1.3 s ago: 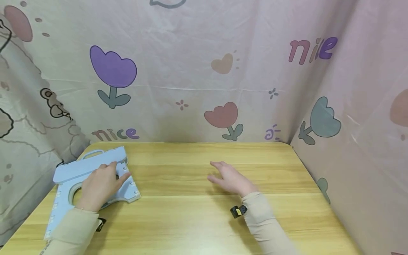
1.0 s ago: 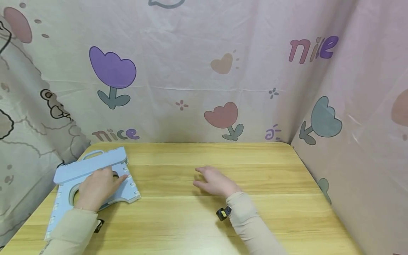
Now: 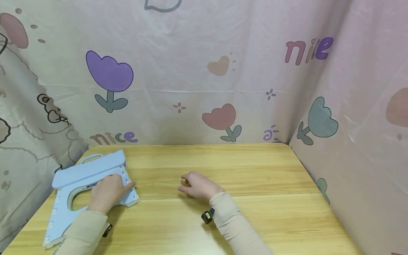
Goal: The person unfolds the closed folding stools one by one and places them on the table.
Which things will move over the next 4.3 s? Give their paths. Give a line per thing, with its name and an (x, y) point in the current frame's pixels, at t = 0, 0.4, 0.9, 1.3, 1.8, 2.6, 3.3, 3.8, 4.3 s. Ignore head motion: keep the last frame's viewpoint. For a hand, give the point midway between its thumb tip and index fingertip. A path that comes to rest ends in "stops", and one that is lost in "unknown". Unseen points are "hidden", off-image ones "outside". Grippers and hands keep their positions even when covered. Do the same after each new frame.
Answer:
light blue folding stool: (91, 192) (97, 190) (118, 188) (133, 186) (155, 184) (182, 187) (193, 190) (198, 189) (199, 187)
left hand: (121, 189) (126, 191) (143, 197) (155, 201) (173, 205) (195, 213) (202, 222) (204, 224) (206, 221)
right hand: (175, 185) (176, 183) (180, 182) (191, 183) (201, 176) (216, 172) (229, 183) (236, 183) (238, 182)

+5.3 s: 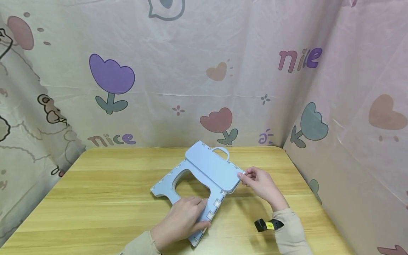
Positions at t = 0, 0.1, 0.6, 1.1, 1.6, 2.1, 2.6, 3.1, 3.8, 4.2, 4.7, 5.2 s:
light blue folding stool: (199, 185) (199, 184) (201, 182) (204, 179) (204, 179) (203, 179) (203, 179) (200, 178) (197, 174) stops
left hand: (204, 214) (204, 213) (202, 213) (201, 212) (199, 215) (197, 216) (196, 215) (193, 212) (191, 207) (190, 208) (186, 206) (181, 204)
right hand: (237, 177) (238, 177) (239, 175) (237, 177) (231, 181) (225, 186) (219, 186) (209, 186) (193, 199) (191, 203) (194, 201) (203, 199)

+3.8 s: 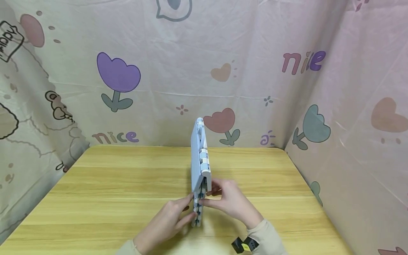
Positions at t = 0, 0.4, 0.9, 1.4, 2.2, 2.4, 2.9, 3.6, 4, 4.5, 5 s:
left hand: (193, 205) (192, 206) (189, 204) (184, 202) (179, 200) (179, 200) (170, 178) (182, 151) (187, 152) stops
right hand: (196, 197) (194, 201) (197, 198) (206, 197) (213, 194) (213, 193) (222, 175) (209, 149) stops

